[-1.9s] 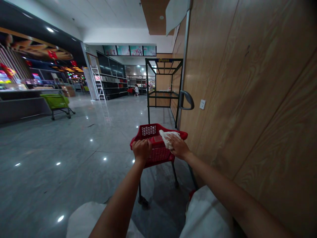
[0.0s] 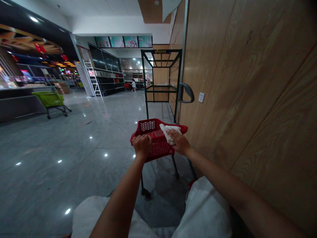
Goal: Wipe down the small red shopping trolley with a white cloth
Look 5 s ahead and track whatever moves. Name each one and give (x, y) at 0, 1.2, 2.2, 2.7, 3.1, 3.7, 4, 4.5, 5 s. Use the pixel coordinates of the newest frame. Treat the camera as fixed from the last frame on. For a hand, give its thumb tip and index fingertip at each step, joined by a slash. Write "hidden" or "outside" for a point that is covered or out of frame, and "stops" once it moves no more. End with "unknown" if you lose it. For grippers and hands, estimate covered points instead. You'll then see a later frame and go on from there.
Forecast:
small red shopping trolley: (158, 142) (151, 139) (140, 139) (141, 140) (145, 141) (154, 142) (156, 140) (154, 139) (154, 137)
white cloth: (169, 133) (172, 131) (157, 134) (154, 135) (152, 137) (160, 138) (162, 140) (161, 142) (162, 148)
left hand: (149, 136)/(149, 141) (135, 132)/(135, 127) (154, 139)/(151, 132) (149, 137)/(148, 139) (134, 139)/(134, 143) (157, 145)/(156, 137) (157, 143)/(154, 136) (154, 142)/(148, 137) (151, 139)/(147, 134)
right hand: (173, 143)/(166, 132) (171, 138)/(166, 130) (162, 141)/(154, 135) unknown

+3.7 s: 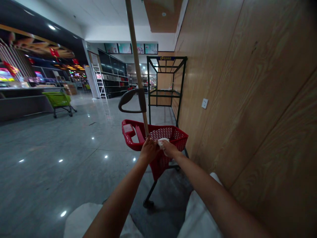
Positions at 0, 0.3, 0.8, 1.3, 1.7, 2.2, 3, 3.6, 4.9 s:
small red shopping trolley: (156, 147) (158, 145) (156, 144) (156, 141) (158, 139) (159, 138) (160, 137) (160, 137) (157, 142)
white cloth: (162, 143) (164, 145) (163, 147) (164, 153) (162, 151) (162, 150) (164, 141) (159, 138) (153, 145)
left hand: (159, 150)/(159, 141) (159, 148)/(156, 141) (156, 147)/(150, 141) (153, 144)/(150, 138) (157, 143)/(155, 139) (159, 141)/(159, 142) (158, 136)/(160, 133) (150, 134)/(156, 132) (150, 139)/(149, 143)
right hand: (164, 148)/(158, 142) (162, 148)/(158, 141) (161, 148)/(160, 142) (160, 146)/(160, 144) (161, 140)/(159, 142) (165, 146)/(162, 141) (167, 138)/(166, 133) (165, 138)/(162, 135) (152, 147)/(152, 142)

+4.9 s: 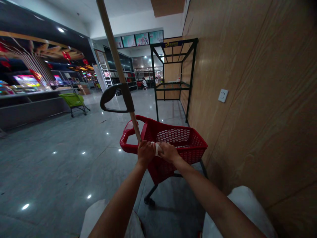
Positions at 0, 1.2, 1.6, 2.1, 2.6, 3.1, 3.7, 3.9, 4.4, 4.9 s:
small red shopping trolley: (163, 147) (164, 161) (164, 161) (164, 159) (164, 160) (162, 160) (160, 159) (159, 157) (156, 158) (156, 159)
white cloth: (158, 149) (159, 162) (155, 161) (169, 163) (182, 167) (183, 170) (175, 168) (190, 170) (169, 167) (159, 166)
left hand: (154, 144)/(154, 148) (147, 153)/(147, 159) (148, 154)/(148, 160) (158, 161)/(159, 162) (159, 161)/(160, 163) (157, 163)/(157, 165) (155, 162)/(154, 164) (153, 160)/(153, 162) (147, 160)/(146, 162) (148, 160)/(148, 162)
right hand: (158, 152)/(157, 145) (160, 164)/(160, 159) (156, 162)/(154, 158) (166, 164)/(163, 159) (180, 170)/(178, 163) (183, 172)/(178, 165) (175, 170)/(171, 163) (189, 171)/(185, 164) (168, 169)/(163, 162) (153, 165)/(151, 159)

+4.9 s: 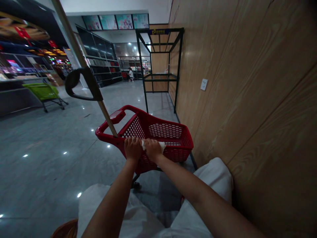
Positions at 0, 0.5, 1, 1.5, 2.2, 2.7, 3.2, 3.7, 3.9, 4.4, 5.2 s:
white cloth: (151, 145) (172, 145) (175, 146) (156, 145) (156, 145) (155, 145) (175, 148) (170, 147) (172, 147) (170, 147) (168, 148)
right hand: (145, 145)/(143, 140) (166, 146)/(163, 142) (174, 149)/(167, 142) (156, 147)/(151, 141) (157, 148)/(150, 142) (153, 147)/(148, 139) (174, 150)/(167, 143) (170, 151)/(163, 145) (171, 151)/(164, 144) (172, 151)/(165, 145) (169, 149)/(169, 144)

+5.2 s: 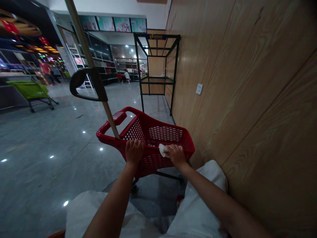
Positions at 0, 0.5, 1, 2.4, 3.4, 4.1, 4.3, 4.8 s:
white cloth: (165, 150) (149, 148) (154, 148) (163, 149) (154, 147) (153, 147) (166, 148) (154, 146)
right hand: (166, 152)/(166, 147) (150, 148)/(147, 143) (156, 154)/(153, 143) (164, 152)/(162, 147) (150, 148)/(148, 144) (149, 147)/(147, 143) (163, 151)/(161, 145) (149, 146)/(147, 142)

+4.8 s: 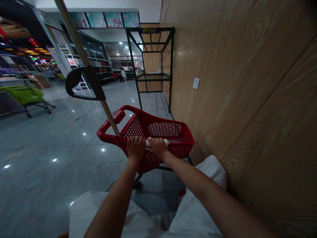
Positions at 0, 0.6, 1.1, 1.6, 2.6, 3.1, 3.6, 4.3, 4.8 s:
small red shopping trolley: (148, 139) (148, 138) (147, 138) (147, 139) (147, 138) (145, 129) (144, 129) (143, 126) (143, 122)
white cloth: (154, 143) (156, 144) (173, 146) (155, 146) (178, 144) (165, 143) (170, 142) (164, 141) (163, 129)
left hand: (144, 140)/(143, 142) (144, 140)/(144, 142) (145, 140)/(145, 142) (143, 141)/(143, 143) (143, 140)/(142, 141) (155, 137)/(153, 133) (157, 142)/(155, 140) (156, 141)/(156, 143) (148, 137)/(147, 137)
right hand: (149, 144)/(147, 140) (151, 145)/(150, 141) (170, 148)/(173, 142) (151, 146)/(149, 142) (175, 146)/(174, 142) (161, 142)/(158, 138) (169, 148)/(162, 145) (161, 145)/(157, 144) (161, 133)/(158, 133)

